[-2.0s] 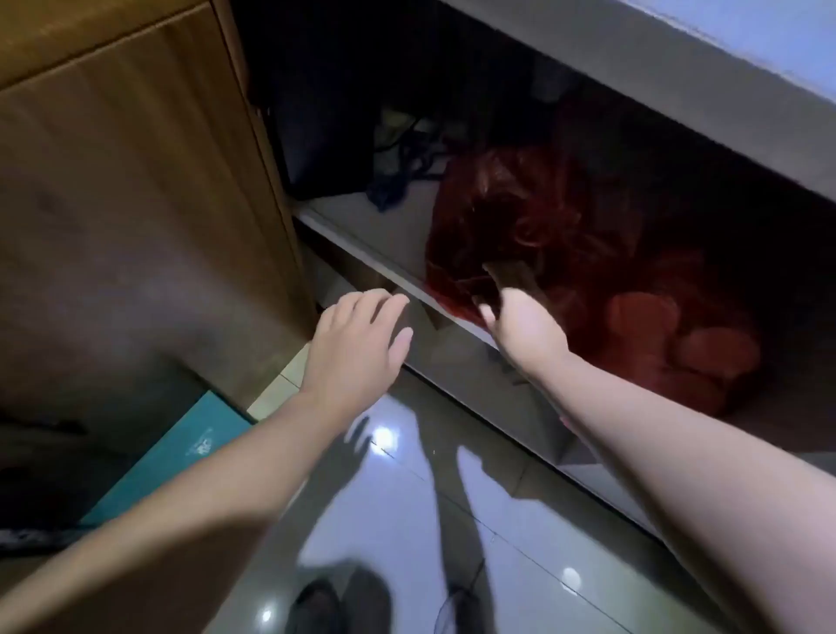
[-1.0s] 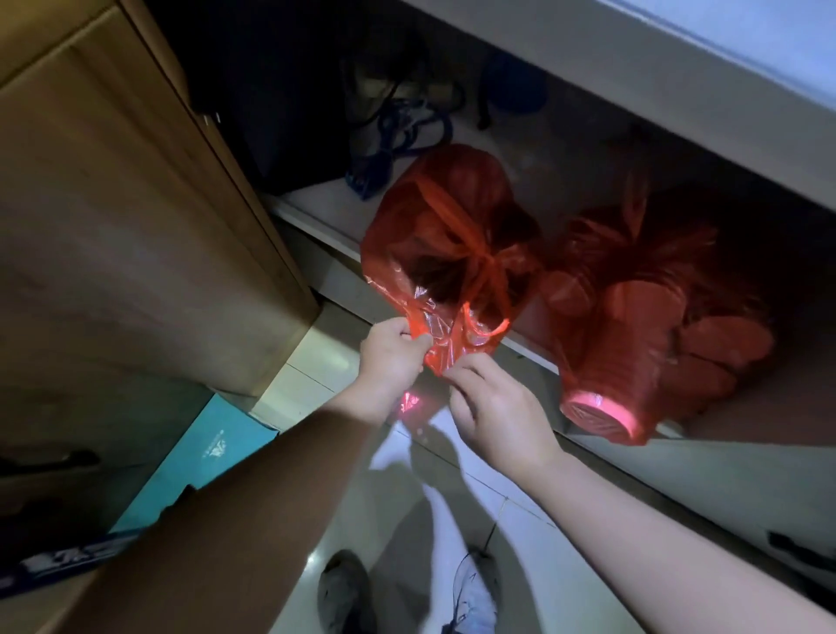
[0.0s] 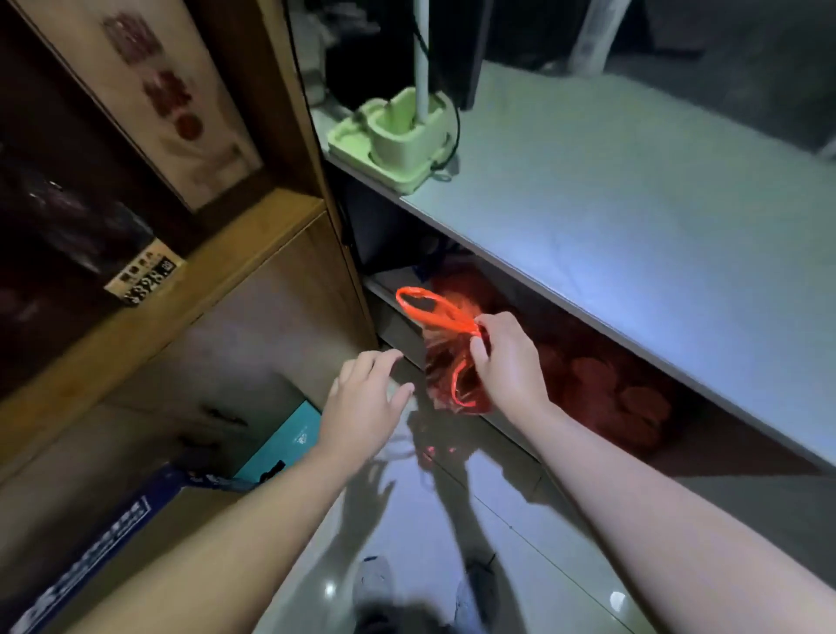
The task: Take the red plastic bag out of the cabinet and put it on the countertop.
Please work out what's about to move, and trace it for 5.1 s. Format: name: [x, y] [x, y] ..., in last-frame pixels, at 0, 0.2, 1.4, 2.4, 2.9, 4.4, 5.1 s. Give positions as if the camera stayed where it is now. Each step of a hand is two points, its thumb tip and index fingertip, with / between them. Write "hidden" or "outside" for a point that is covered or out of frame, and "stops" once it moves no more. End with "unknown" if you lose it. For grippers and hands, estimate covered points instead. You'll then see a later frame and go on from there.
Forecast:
red plastic bag of cup lids: [457, 342] [467, 467] hidden hidden hidden hidden hidden
red plastic bag of stacked cups: [607, 399] [607, 399] [607, 399] [607, 399] [607, 399] [607, 399] [601, 381]
left hand: [408, 383]/[396, 353] [411, 400]/[391, 358] unknown
right hand: [477, 336]/[474, 329] [491, 360]/[483, 352] unknown

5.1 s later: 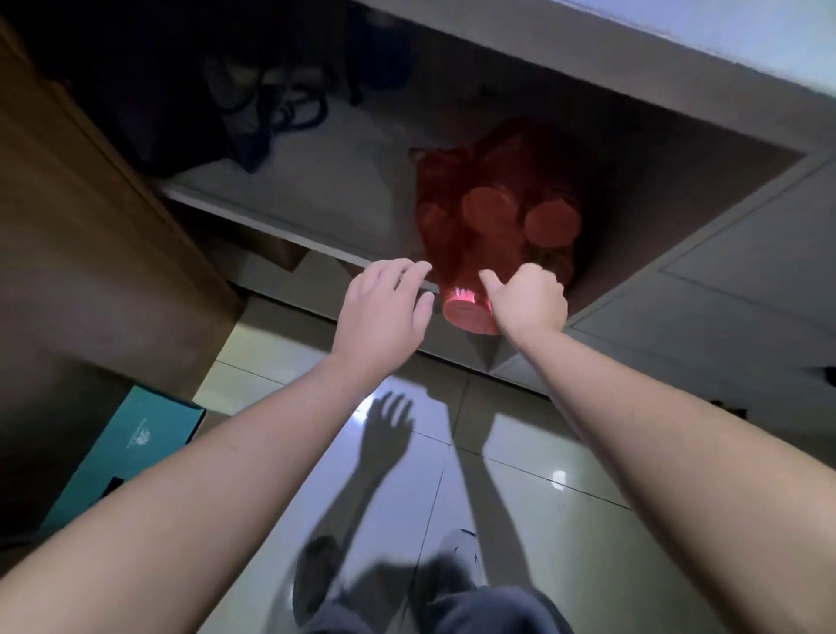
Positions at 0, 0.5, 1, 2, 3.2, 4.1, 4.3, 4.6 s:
red plastic bag of stacked cups: [499, 222] [494, 225] [499, 272] [498, 304] outside hidden hidden hidden
left hand: [423, 295]/[420, 270] [418, 304]/[419, 288] [429, 272]/[432, 232] [445, 250]/[470, 257] unknown
right hand: [488, 268]/[516, 285] [485, 276]/[485, 287] [507, 336]/[513, 356] [541, 376]/[542, 368] unknown

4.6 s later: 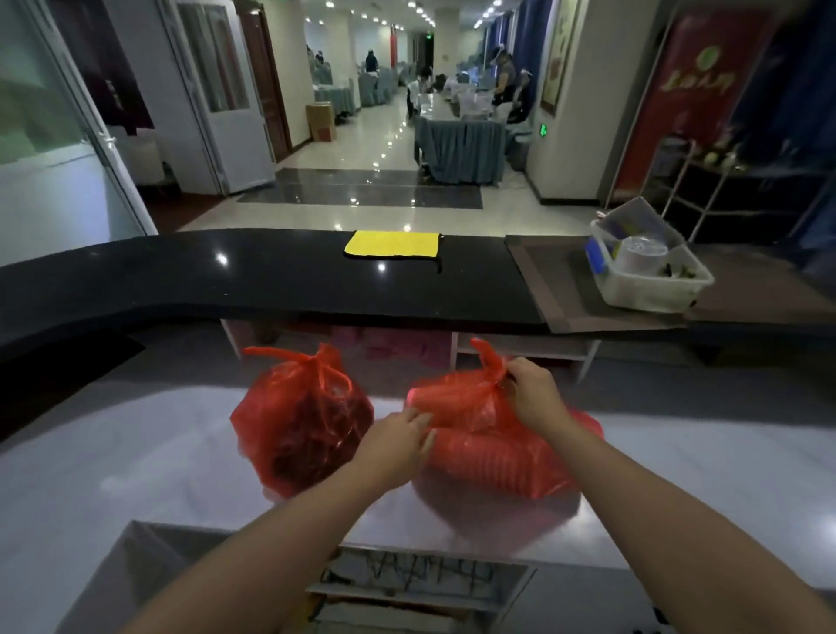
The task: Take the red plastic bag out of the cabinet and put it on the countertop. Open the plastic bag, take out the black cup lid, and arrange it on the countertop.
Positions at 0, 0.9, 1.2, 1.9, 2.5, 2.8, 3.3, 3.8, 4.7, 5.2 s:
red plastic bag of cup lids: [303, 426] [303, 426] [303, 426] [299, 430] [300, 432] [301, 436] [304, 438] [302, 440] [297, 451] [304, 440]
red plastic bag of stacked cups: [496, 434] [484, 439] [490, 434] [472, 419] stops
left hand: [434, 428]/[435, 413] [445, 457]/[455, 420] [408, 428]/[413, 399] [285, 369]/[294, 347] [299, 357]/[302, 351] [309, 361]/[311, 359] [304, 361]/[305, 362] [308, 368]/[311, 370] [303, 382]/[300, 385] [276, 362]/[275, 368]
right hand: [507, 385]/[502, 385] [496, 409]/[491, 401] [436, 387]/[432, 384] [312, 360]/[304, 344] [322, 365]/[319, 355] [321, 371]/[318, 361] [323, 373]/[326, 367] [316, 376]/[320, 370] [305, 409]/[313, 407] [339, 411]/[341, 409]

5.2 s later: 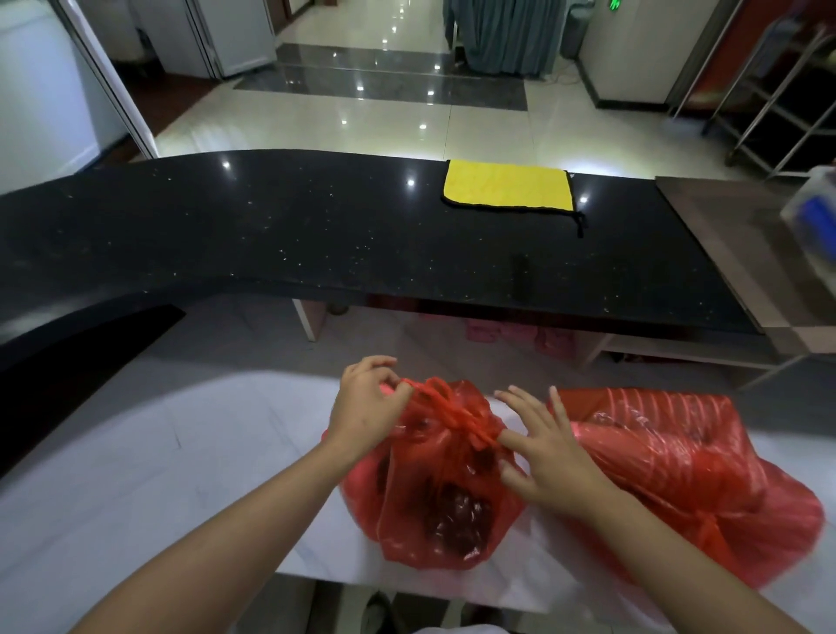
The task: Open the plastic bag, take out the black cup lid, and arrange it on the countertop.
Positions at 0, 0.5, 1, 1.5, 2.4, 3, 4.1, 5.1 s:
red plastic bag of cup lids: [434, 477] [441, 479] [443, 468] [446, 475] [435, 467] [426, 472] [418, 469] [431, 478]
left hand: [404, 386]/[405, 396] [401, 403]/[417, 403] [387, 364]/[391, 385] [411, 395]/[415, 376] [330, 401]/[328, 403] [383, 393]/[390, 375] [425, 539]/[445, 501] [457, 533]/[452, 505]
right hand: [502, 465]/[498, 456] [519, 443]/[524, 452] [547, 446]/[541, 442] [518, 388]/[501, 364] [566, 416]/[562, 412] [451, 423]/[451, 378] [471, 531]/[457, 507] [507, 568]/[484, 542]

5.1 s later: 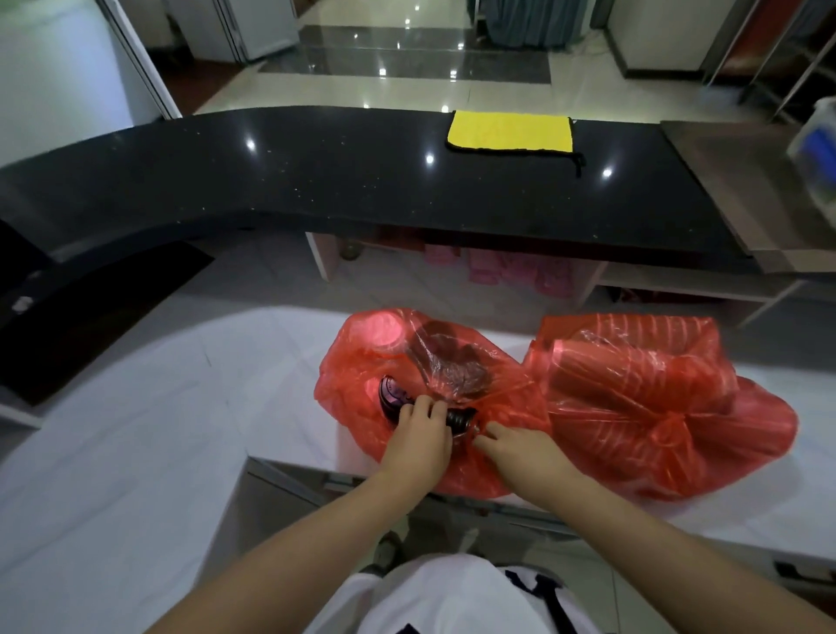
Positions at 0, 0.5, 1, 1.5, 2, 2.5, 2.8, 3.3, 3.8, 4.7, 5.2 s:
red plastic bag of cup lids: [428, 392] [426, 393] [423, 395] [422, 397] [423, 390] [423, 390] [423, 390] [423, 390] [423, 390] [436, 405] [439, 419]
stack of black cup lids: [421, 409] [421, 406] [424, 405] [431, 403] [429, 355] [175, 433] [62, 573] [75, 633] stops
left hand: [445, 423]/[443, 404] [456, 414]/[447, 397] [466, 427]/[446, 392] [465, 428]/[460, 381] [432, 376]/[413, 324] [144, 443]/[124, 412] [9, 586]/[7, 569] [32, 630]/[19, 609] [248, 408]/[249, 413] [387, 314]/[386, 313] [401, 329]/[414, 325]
right hand: [490, 455]/[470, 436] [498, 457]/[485, 454] [488, 434]/[472, 432] [497, 429]/[483, 423] [458, 374]/[448, 319] [182, 429]/[195, 382] [47, 556]/[80, 524] [68, 576]/[86, 569] [297, 383]/[295, 393] [439, 365]/[440, 371] [384, 395]/[417, 378]

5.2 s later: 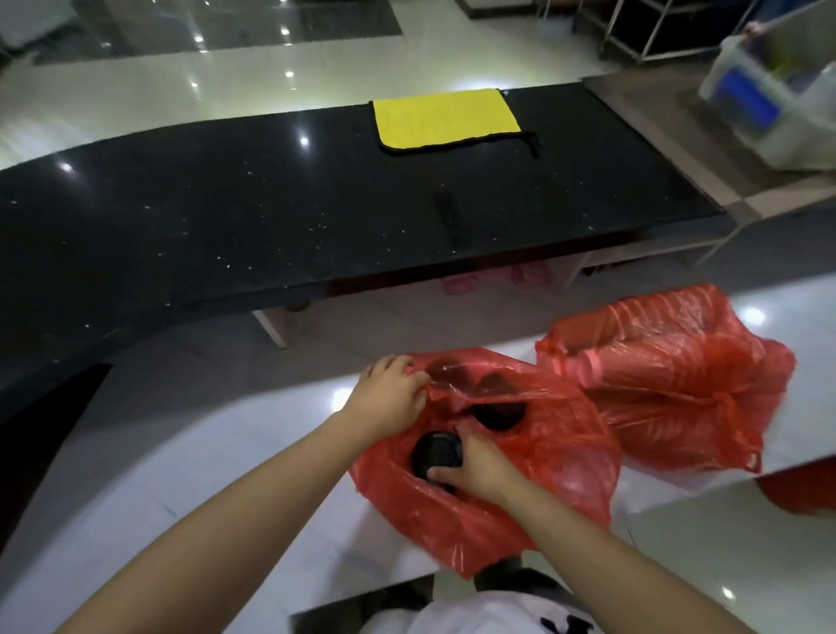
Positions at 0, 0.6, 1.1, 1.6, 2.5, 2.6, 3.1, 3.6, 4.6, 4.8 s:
red plastic bag of cup lids: [483, 464] [483, 465] [468, 454] [468, 454] [468, 454] [468, 454] [468, 454] [468, 454] [454, 434] [453, 441]
stack of black cup lids: [438, 457] [450, 457] [493, 441] outside outside outside outside hidden hidden hidden
left hand: [420, 392]/[427, 377] [430, 388]/[436, 370] [483, 453]/[455, 390] outside outside outside outside [490, 492]/[475, 494] [407, 336]/[423, 312] [408, 347]/[419, 334]
right hand: [429, 475]/[450, 434] [440, 463]/[458, 429] [481, 428]/[468, 399] outside outside outside outside [535, 463]/[532, 468] [529, 365]/[540, 325] [539, 371]/[525, 340]

